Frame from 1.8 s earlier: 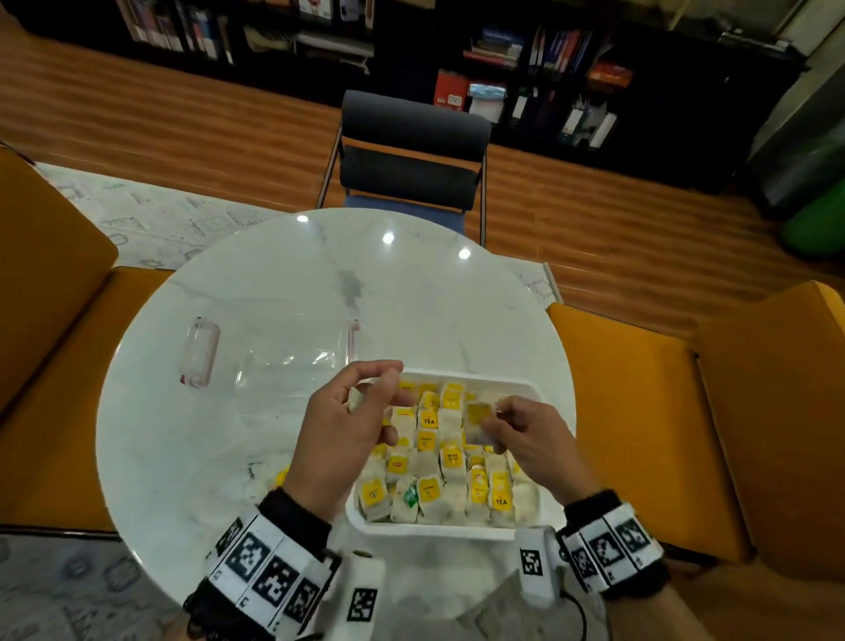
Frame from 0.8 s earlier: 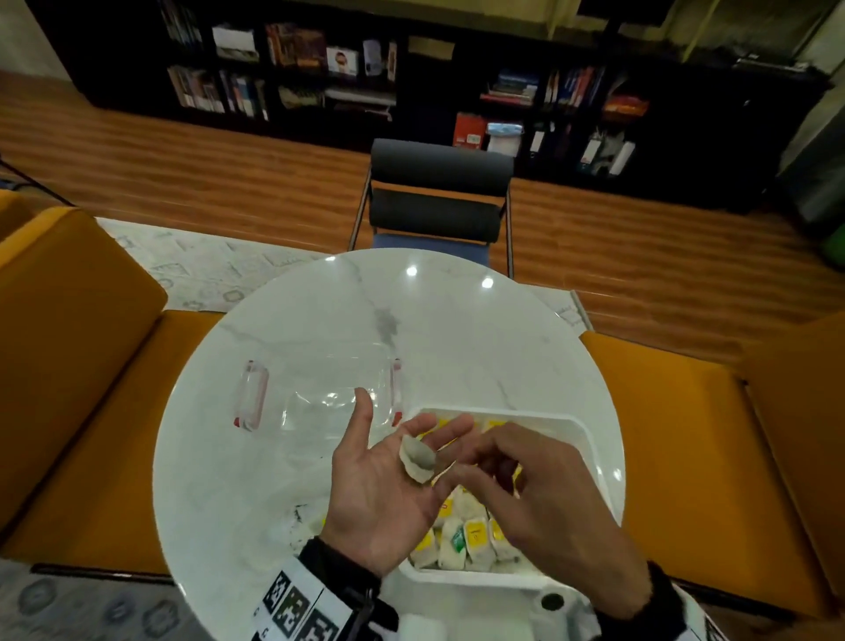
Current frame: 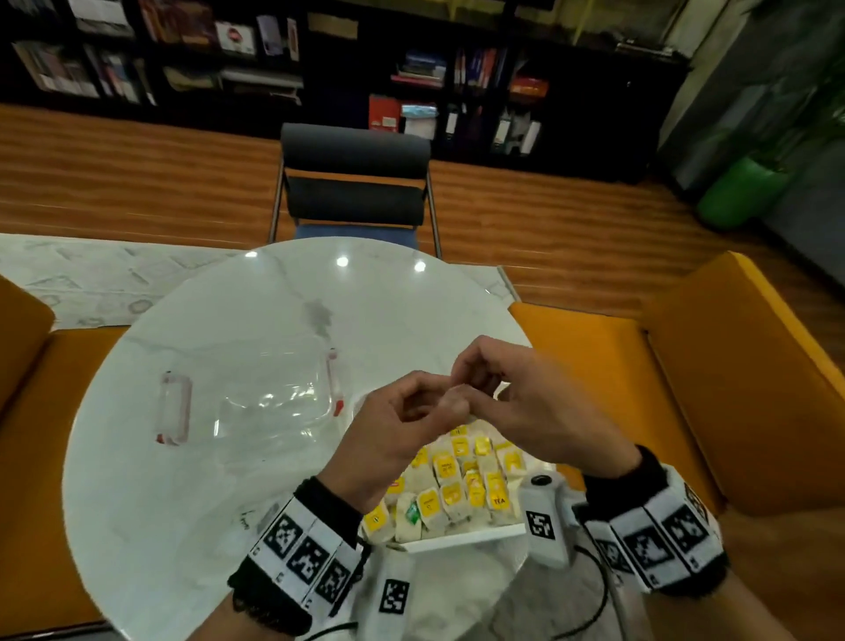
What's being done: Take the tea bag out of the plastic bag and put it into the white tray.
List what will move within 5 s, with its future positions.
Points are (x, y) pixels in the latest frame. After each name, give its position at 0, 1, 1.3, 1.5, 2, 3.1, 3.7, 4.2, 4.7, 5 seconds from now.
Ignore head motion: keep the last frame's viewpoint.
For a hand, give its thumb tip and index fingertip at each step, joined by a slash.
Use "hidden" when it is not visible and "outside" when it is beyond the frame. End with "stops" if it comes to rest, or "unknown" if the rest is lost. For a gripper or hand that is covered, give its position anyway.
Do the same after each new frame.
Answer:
clear plastic bag: (235, 529) (235, 529) (235, 529) (235, 529) (267, 560) (190, 635) outside outside outside outside
plain-faced tea bag: (416, 455) (468, 479) (459, 509) stops
bunch of yellow-tagged tea bags: hidden hidden (283, 586) (283, 586) (283, 586) (283, 586) (283, 594) (240, 571) (254, 555) (212, 550)
yellow-tagged tea bag: hidden hidden hidden hidden hidden hidden hidden (267, 549) (276, 514) (281, 518)
left hand: (467, 401)/(464, 394) (391, 448)/(393, 451) (296, 457)/(303, 457) (237, 473)/(244, 472) (240, 538)/(249, 528) (240, 637)/(225, 540) (235, 640)/(224, 586) (203, 594)/(198, 603) (227, 582)/(218, 568) (200, 551)/(177, 577)
right hand: (453, 391)/(457, 383) (474, 492)/(489, 483) (468, 520)/(471, 504) (463, 510)/(473, 489) (286, 515)/(290, 504) (267, 527)/(276, 523) (268, 622)/(265, 584) (268, 555)/(278, 545) (270, 533)/(291, 520) (281, 540)/(296, 525)

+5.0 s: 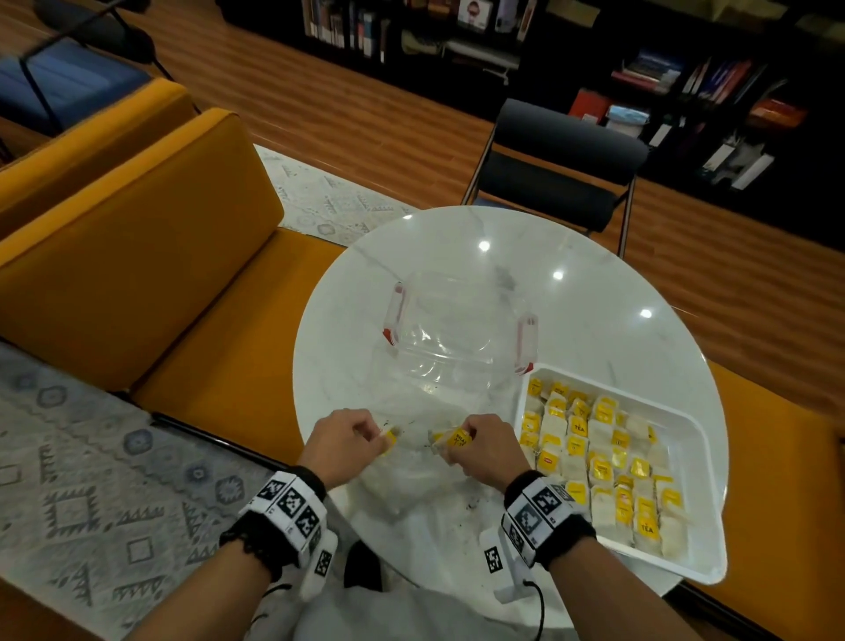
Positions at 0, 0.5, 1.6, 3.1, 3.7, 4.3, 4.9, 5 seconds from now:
bunch of yellow-tagged tea bags: (388, 437) (369, 393) (422, 416) (355, 452) (391, 393) (400, 384) (434, 375) (452, 379)
yellow-tagged tea bag: (452, 439) (454, 420) (436, 407) (427, 396) (437, 374) (448, 353) (480, 387) (503, 394)
left hand: (395, 433)/(377, 443) (376, 384)/(370, 388) (424, 348)/(473, 385) (365, 448)/(377, 423) (429, 372)/(417, 379) (439, 353)/(434, 362) (487, 374)/(480, 387) (512, 385)/(501, 397)
right hand: (448, 456)/(461, 451) (453, 434)/(469, 429) (425, 431)/(440, 409) (433, 398)/(439, 396) (442, 383)/(440, 360) (450, 350)/(454, 360) (480, 393)/(479, 366) (504, 408)/(503, 392)

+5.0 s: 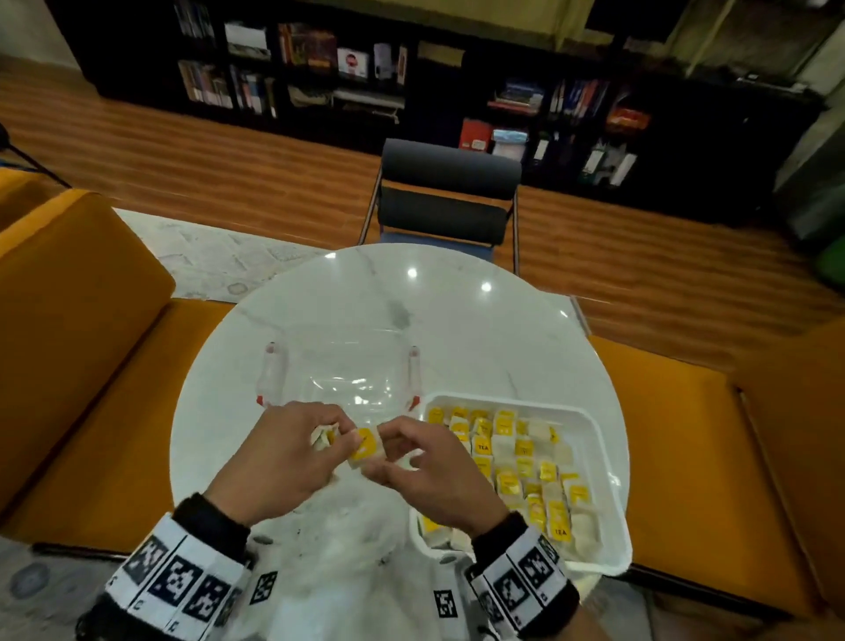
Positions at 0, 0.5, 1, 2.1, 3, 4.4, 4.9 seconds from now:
bunch of yellow-tagged tea bags: (326, 437) (492, 455) (489, 484) (499, 473) (536, 405) (439, 457) (462, 435)
yellow-tagged tea bag: (366, 445) (554, 448) (527, 421) hidden hidden hidden hidden
yellow-tagged tea bag: hidden hidden hidden (511, 446) (604, 371) (530, 441) hidden
left hand: (371, 434)/(362, 450) (524, 453)/(524, 459) (498, 434)/(502, 444) (532, 408)/(538, 423) (583, 395)/(577, 386) (450, 402)/(468, 413) (462, 390)/(484, 407)
right hand: (369, 460)/(369, 442) (559, 448)/(566, 463) (535, 429)/(532, 437) (517, 453)/(528, 437) (617, 362)/(620, 363) (529, 447)/(548, 436) (501, 425)/(513, 419)

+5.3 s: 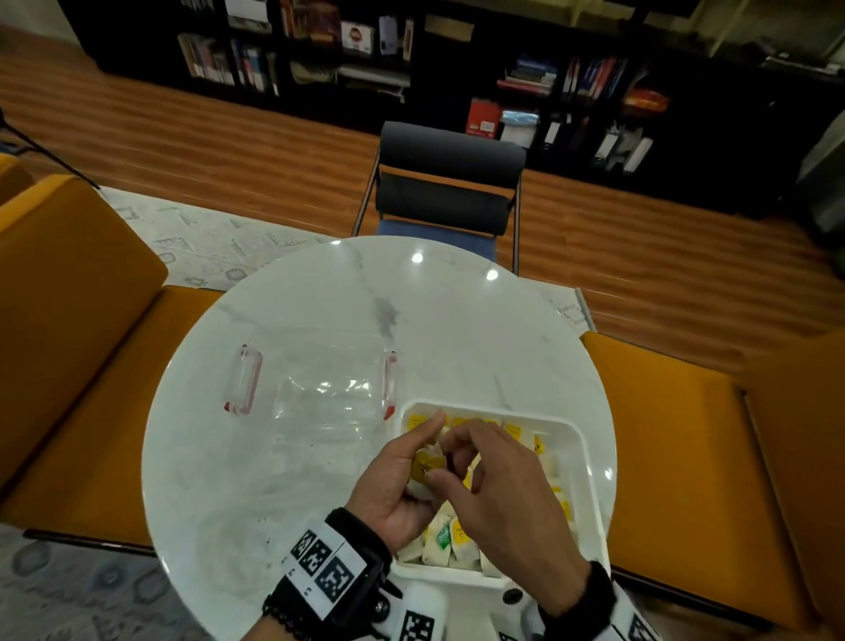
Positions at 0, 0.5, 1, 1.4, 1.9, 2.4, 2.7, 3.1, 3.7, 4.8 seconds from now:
bunch of yellow-tagged tea bags: (420, 484) (427, 458) (500, 420) (528, 411) (449, 473) (413, 466) (424, 471) (429, 490) (411, 464) (475, 453)
yellow-tagged tea bag: (429, 463) (489, 450) (566, 416) (585, 405) (527, 463) (511, 474) hidden hidden hidden hidden
pale tea bag: hidden hidden hidden hidden hidden hidden hidden (444, 490) (501, 465) (528, 443)
left hand: (449, 415)/(467, 434) (457, 414)/(467, 407) (556, 422)/(549, 410) (584, 409)/(568, 411) (461, 422)/(473, 429) (415, 405)/(440, 420) (447, 419)/(454, 424) (457, 435)/(459, 447) (440, 419)/(459, 413) (525, 449)/(516, 458)
right hand: (429, 474)/(444, 462) (503, 446)/(521, 447) (573, 410)/(588, 413) (593, 418)/(594, 402) (529, 466)/(544, 477) (519, 473)/(526, 468) (488, 464)/(496, 463) (439, 512)/(448, 496) (528, 452)/(503, 453) (534, 453)/(532, 459)

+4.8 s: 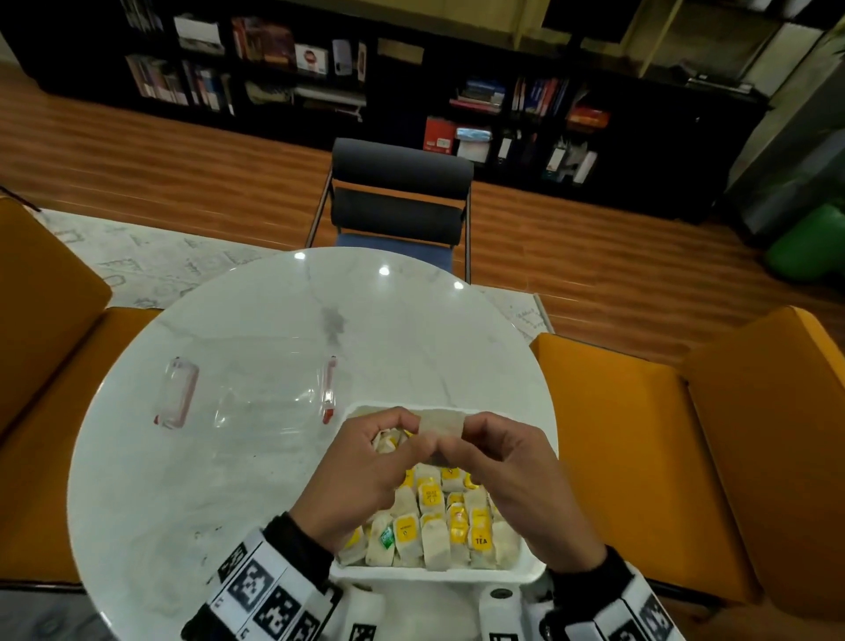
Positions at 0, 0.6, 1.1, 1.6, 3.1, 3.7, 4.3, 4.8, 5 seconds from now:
bunch of yellow-tagged tea bags: (389, 440) (323, 466) (329, 483) (327, 511) (309, 417) (320, 403) (331, 390) (348, 386) (349, 382)
pale tea bag: (440, 427) (451, 492) hidden hidden hidden hidden hidden hidden hidden
pale tea bag: hidden hidden (351, 458) (372, 460) (380, 411) (388, 396) (400, 390) (413, 384) (409, 387)
left hand: (439, 434)/(427, 441) (347, 416)/(367, 410) (349, 444)/(372, 431) (356, 468)/(387, 435) (367, 404)/(365, 414) (374, 385)/(383, 380) (383, 373)/(394, 362) (397, 367)/(407, 365) (395, 366)/(407, 363)
right hand: (445, 436)/(443, 442) (455, 494)/(461, 494) (421, 458)/(449, 465) (385, 440)/(389, 460) (388, 423)/(390, 395) (399, 400)/(395, 391) (418, 389)/(415, 379) (429, 385)/(425, 377) (431, 385)/(427, 377)

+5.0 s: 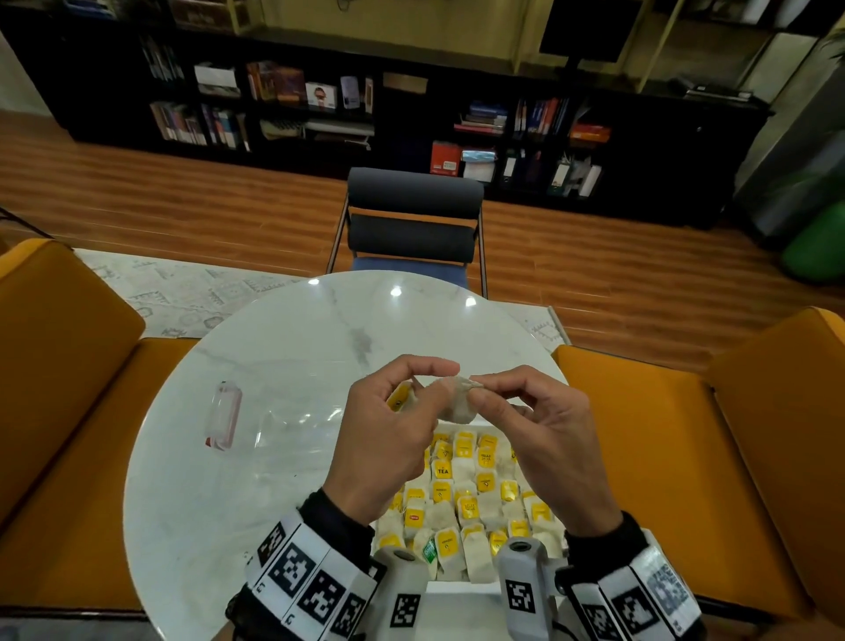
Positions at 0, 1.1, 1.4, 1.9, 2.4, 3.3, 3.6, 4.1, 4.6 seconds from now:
bunch of yellow-tagged tea bags: (403, 395) (405, 397) (404, 399) (422, 408) (384, 477) (379, 459) (377, 455) (410, 463) (394, 490)
pale tea bag: (458, 398) (460, 399) (466, 394) (480, 388) (507, 512) hidden hidden hidden hidden
yellow-tagged tea bag: hidden hidden hidden hidden hidden (386, 466) (410, 433) (417, 424) (414, 460)
left hand: (443, 379)/(456, 376) (447, 384)/(461, 378) (451, 391)/(461, 385) (470, 398)/(467, 406) (403, 422)/(416, 431) (385, 411)/(400, 411) (380, 408)/(404, 412) (379, 386)/(451, 420) (414, 465)/(454, 414)
right hand: (478, 396)/(474, 388) (477, 396)/(475, 389) (486, 392)/(481, 385) (488, 401)/(484, 387) (507, 512)/(517, 519) (388, 487)/(414, 469) (417, 444)/(421, 450) (424, 448)/(422, 443) (428, 448)/(433, 451)

